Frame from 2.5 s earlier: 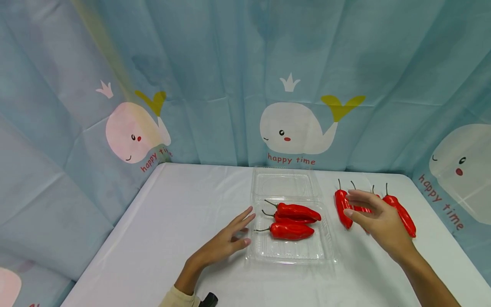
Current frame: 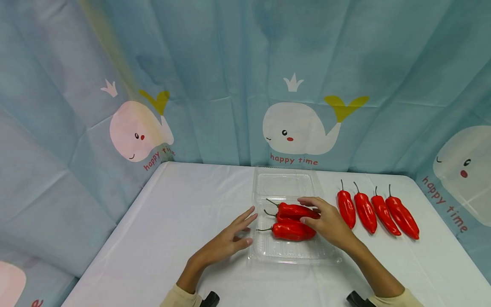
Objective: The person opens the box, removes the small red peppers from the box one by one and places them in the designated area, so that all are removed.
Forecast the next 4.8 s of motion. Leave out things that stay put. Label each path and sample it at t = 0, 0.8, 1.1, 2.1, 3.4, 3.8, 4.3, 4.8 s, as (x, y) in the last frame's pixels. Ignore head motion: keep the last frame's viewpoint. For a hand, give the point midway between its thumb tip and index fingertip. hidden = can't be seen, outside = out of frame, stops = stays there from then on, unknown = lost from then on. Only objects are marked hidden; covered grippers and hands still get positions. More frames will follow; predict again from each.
red pepper: (298, 212) (296, 213) (296, 213) (306, 206) (336, 218) (346, 224) (355, 234) (360, 244)
right hand: (296, 212) (294, 215) (294, 215) (305, 207) (336, 213) (346, 220) (357, 228) (362, 237)

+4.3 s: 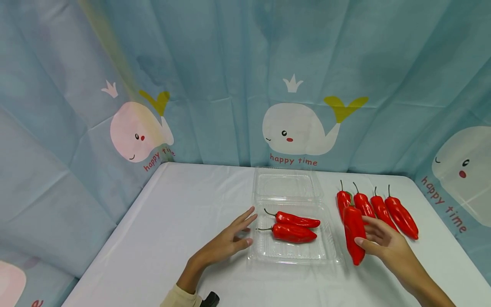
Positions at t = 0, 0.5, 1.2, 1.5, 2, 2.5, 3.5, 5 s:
red pepper: (354, 234) (359, 244) (363, 255) (363, 259) (364, 265) stops
right hand: (357, 228) (362, 237) (363, 252) (364, 257) (365, 260) (365, 262) (366, 241) (314, 222)

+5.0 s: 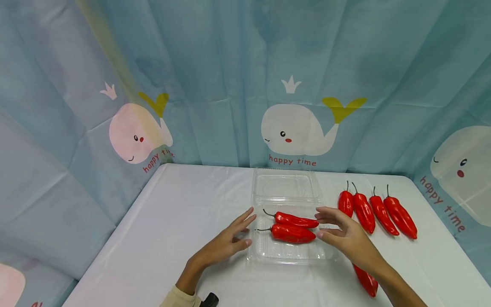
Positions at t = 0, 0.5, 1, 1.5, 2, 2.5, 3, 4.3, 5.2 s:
red pepper: (292, 233) (292, 233) (292, 233) (293, 238) (292, 240) (293, 243) (292, 244) (309, 228) (343, 232)
right hand: (313, 222) (298, 224) (291, 226) (286, 229) (282, 234) (282, 238) (283, 239) (306, 217) (343, 220)

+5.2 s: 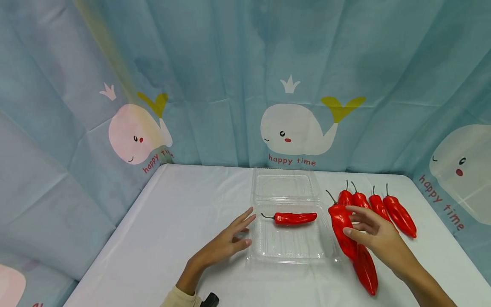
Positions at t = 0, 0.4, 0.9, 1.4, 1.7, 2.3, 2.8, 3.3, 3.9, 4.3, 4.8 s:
red pepper: (343, 231) (360, 236) (377, 245) (385, 253) (388, 258) (391, 265) stops
right hand: (343, 219) (362, 225) (378, 231) (385, 239) (389, 246) (391, 254) (393, 255) (391, 244) (370, 228) (344, 223) (319, 220)

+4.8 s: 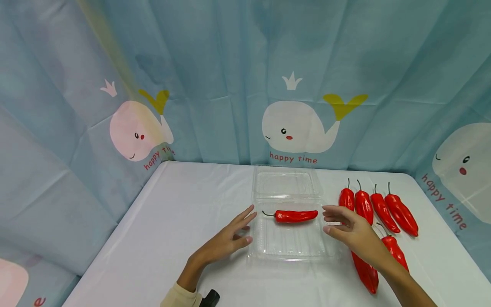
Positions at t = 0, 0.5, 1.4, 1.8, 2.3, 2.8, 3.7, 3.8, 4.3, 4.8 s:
red pepper: (295, 217) (295, 217) (295, 217) (292, 223) (289, 225) (288, 228) (290, 229) (292, 228) (305, 222) (333, 221)
right hand: (320, 218) (305, 219) (288, 220) (286, 220) (284, 221) (282, 228) (285, 226) (286, 225) (302, 217) (332, 214)

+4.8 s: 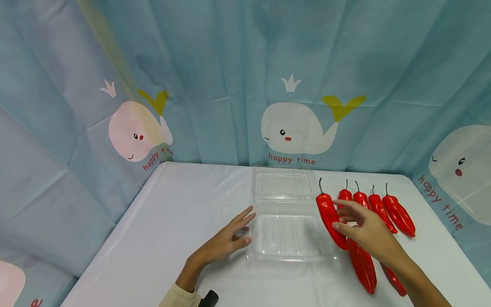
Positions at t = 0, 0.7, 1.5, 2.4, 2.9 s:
red pepper: (331, 221) (366, 229) (397, 245) (411, 262) (413, 265)
right hand: (330, 214) (368, 223) (402, 238) (418, 260) (421, 265)

